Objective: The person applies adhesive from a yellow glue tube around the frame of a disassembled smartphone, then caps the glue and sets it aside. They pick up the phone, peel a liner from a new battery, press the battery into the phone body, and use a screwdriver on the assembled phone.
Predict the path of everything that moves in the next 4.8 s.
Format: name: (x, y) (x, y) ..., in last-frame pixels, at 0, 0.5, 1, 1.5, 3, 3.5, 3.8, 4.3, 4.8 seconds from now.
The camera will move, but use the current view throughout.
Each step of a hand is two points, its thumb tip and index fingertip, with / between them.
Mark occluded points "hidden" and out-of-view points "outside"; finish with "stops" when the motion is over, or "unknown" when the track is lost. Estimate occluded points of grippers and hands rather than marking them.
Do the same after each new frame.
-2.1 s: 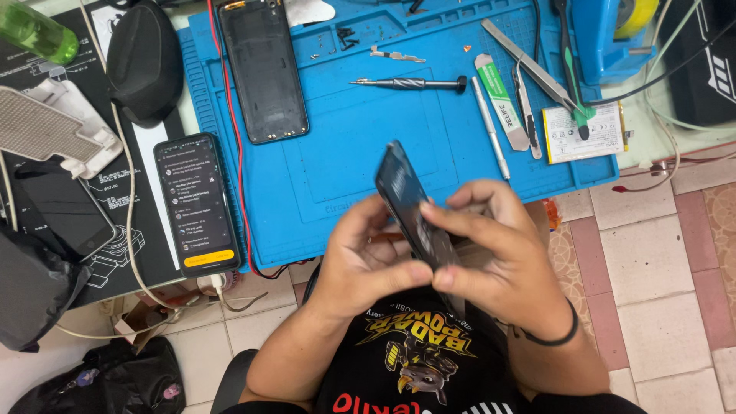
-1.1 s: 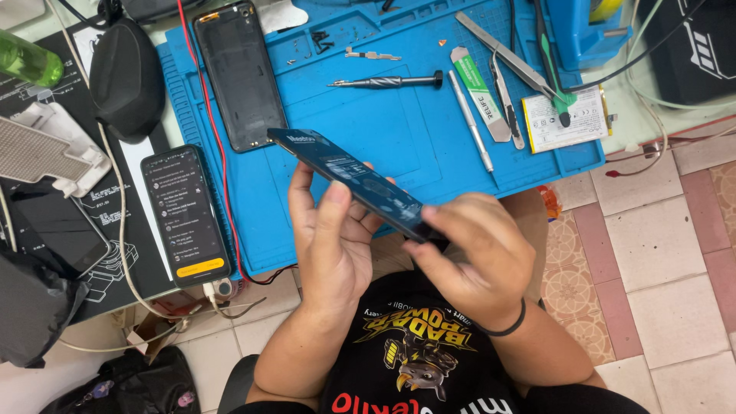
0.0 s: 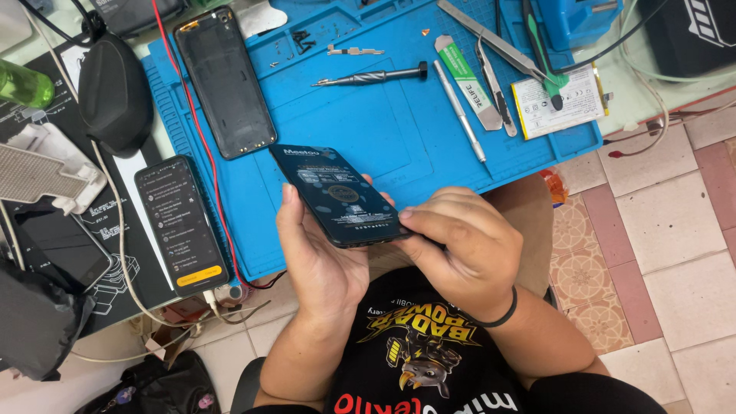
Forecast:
disassembled smartphone body: (339, 195) (342, 198) (342, 201) (396, 244) (407, 253) (401, 264) (399, 257) (393, 217) (393, 178)
left hand: (283, 190)/(331, 164) (294, 192)/(340, 175) (327, 208)/(323, 168) (398, 274)/(371, 192) (402, 289)/(394, 210) (392, 317)/(396, 237) (395, 301)/(390, 219) (390, 245)/(328, 174) (396, 213)/(373, 168)
right hand: (395, 234)/(410, 214) (381, 251)/(409, 213) (390, 267)/(407, 242) (410, 253)/(388, 213) (421, 262)/(402, 224) (413, 288)/(397, 252) (414, 270)/(395, 231) (425, 258)/(429, 229) (440, 213)/(440, 181)

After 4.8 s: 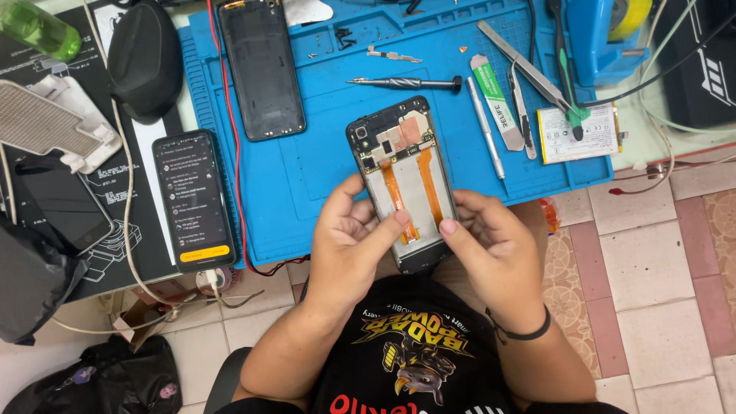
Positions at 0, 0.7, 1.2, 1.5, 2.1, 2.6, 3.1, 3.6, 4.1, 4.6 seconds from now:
disassembled smartphone body: (404, 184) (420, 182) (432, 190) (433, 190) (434, 198) (439, 211) (449, 236) (441, 238) (415, 197) (433, 225)
left hand: (403, 219)/(385, 171) (424, 253)/(416, 203) (430, 254)/(427, 209) (432, 257)/(428, 213) (430, 265)/(427, 216) (425, 256)/(425, 209) (427, 275)/(434, 223) (408, 275)/(421, 241) (396, 238)/(400, 199) (415, 258)/(414, 221)
right hand: (444, 225)/(448, 194) (430, 215)/(451, 202) (430, 218)/(449, 205) (425, 216)/(441, 204) (426, 223)/(428, 207) (469, 219)/(503, 180) (437, 227)/(446, 189) (425, 230)/(427, 186) (411, 256)/(419, 177) (419, 227)/(425, 196)

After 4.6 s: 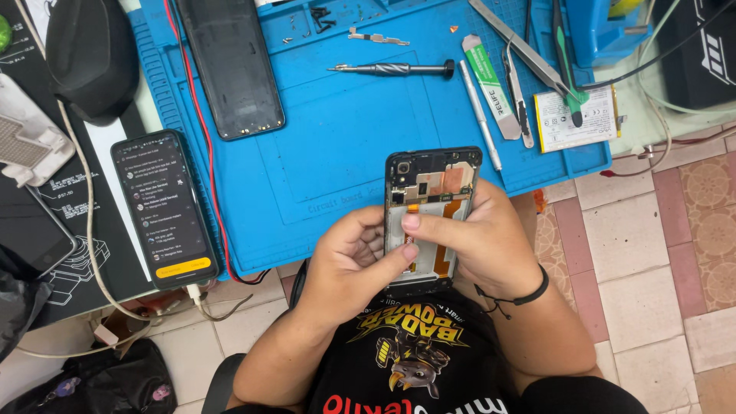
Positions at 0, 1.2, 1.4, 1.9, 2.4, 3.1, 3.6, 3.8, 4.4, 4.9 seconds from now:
disassembled smartphone body: (427, 219) (365, 171) (368, 166) (393, 178) (420, 196) (437, 219) (468, 262) (475, 268) (474, 265) (462, 245)
white phone battery with green sticker: (576, 117) (615, 123) (656, 141) (446, 200) (428, 224) (441, 247) (455, 281) (457, 284) (454, 288) (451, 271)
left hand: (409, 253)/(406, 214) (361, 197)/(343, 160) (366, 195)/(346, 156) (397, 209)/(385, 168) (416, 233)/(407, 180) (419, 254)/(419, 216) (430, 296)/(432, 260) (436, 299)/(432, 266) (437, 303)/(435, 262) (435, 281)/(439, 236)
right hand: (412, 221)/(416, 188) (648, 132)/(701, 103) (694, 132)/(715, 125) (463, 175)/(495, 115) (437, 206)/(468, 174) (454, 249)/(462, 235) (484, 286)/(483, 252) (484, 290)/(491, 259) (491, 280)/(499, 263) (486, 247)/(483, 215)

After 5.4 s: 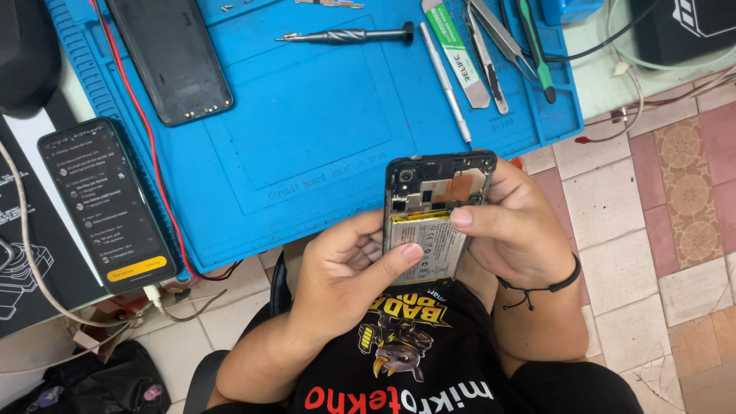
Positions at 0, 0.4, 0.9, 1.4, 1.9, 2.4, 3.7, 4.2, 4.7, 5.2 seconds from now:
disassembled smartphone body: (432, 216) (425, 213) (365, 173) (358, 146) (339, 138) (340, 155) stops
white phone battery with green sticker: (424, 246) (422, 243) (382, 199) (379, 165) (358, 144) (351, 155) stops
small metal bracket: (329, 2) (329, 2) (329, 2) (329, 2) (329, 2) (340, 3) (347, 196) (344, 158) (351, 154) (366, 156)
left hand: (411, 255)/(416, 211) (407, 246)/(408, 206) (375, 207)/(350, 182) (286, 203)/(275, 173) (346, 198)/(284, 161) (364, 223)/(282, 146) (372, 214)/(364, 191) (365, 219)/(301, 141) (368, 198)/(298, 135) (373, 199)/(310, 137)
right hand: (457, 213)/(455, 186) (448, 191)/(443, 167) (389, 248)/(426, 150) (387, 206)/(379, 127) (389, 201)/(348, 136) (410, 19)/(407, 12) (393, 213)/(377, 178) (378, 151)/(368, 128) (383, 146)/(373, 124) (391, 150)/(380, 126)

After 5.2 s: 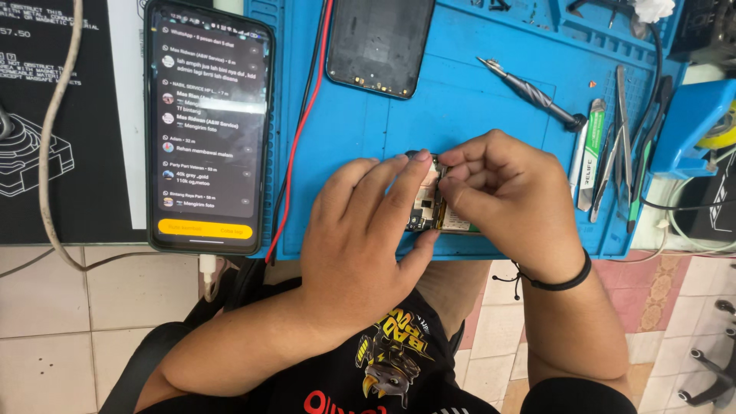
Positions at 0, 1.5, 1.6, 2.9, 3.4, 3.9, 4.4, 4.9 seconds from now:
gray precision screwdriver: (534, 93) (534, 93) (534, 93) (510, 221) (502, 231) (492, 238) (512, 269) (554, 222)
left hand: (431, 233)/(423, 155) (420, 234)/(417, 156) (417, 234)/(413, 156) (437, 211)/(432, 196) (423, 212)/(425, 202) (423, 233)/(429, 219) (446, 267)/(444, 258) (409, 180)/(397, 110)
right hand: (449, 188)/(450, 162) (447, 206)/(437, 182) (445, 210)/(434, 186) (519, 228)/(522, 211) (497, 234)/(508, 216) (490, 242)/(493, 224) (514, 270)/(515, 248) (574, 265)/(575, 233)

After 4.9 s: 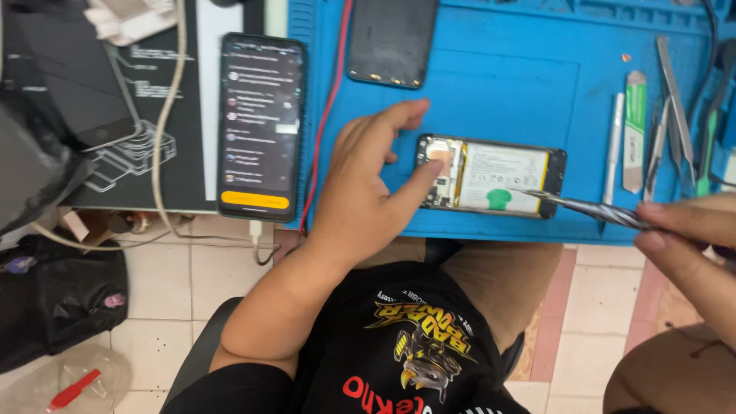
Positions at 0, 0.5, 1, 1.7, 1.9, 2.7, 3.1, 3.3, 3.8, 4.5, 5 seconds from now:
gray precision screwdriver: (609, 213) (523, 211) (506, 211) (501, 206) (501, 208) (499, 208) (554, 183) (588, 220) (574, 250) (556, 271) (550, 264)
left hand: (438, 169)/(422, 103) (449, 173)/(441, 102) (455, 171)/(446, 105) (469, 167)/(461, 106) (472, 157)/(463, 98) (470, 153)/(461, 107) (452, 161)/(449, 129) (477, 233)/(484, 201) (487, 245)/(501, 222) (460, 256)/(457, 241) (456, 252)/(450, 240)
right hand: (642, 263)/(638, 225) (550, 227)/(544, 212) (528, 228)/(532, 214) (509, 230)/(552, 219) (511, 235)/(540, 215) (508, 229)/(546, 221) (566, 206)/(579, 181) (586, 241)/(612, 212) (573, 256)/(583, 246) (567, 274)/(573, 273) (549, 275)/(565, 258)

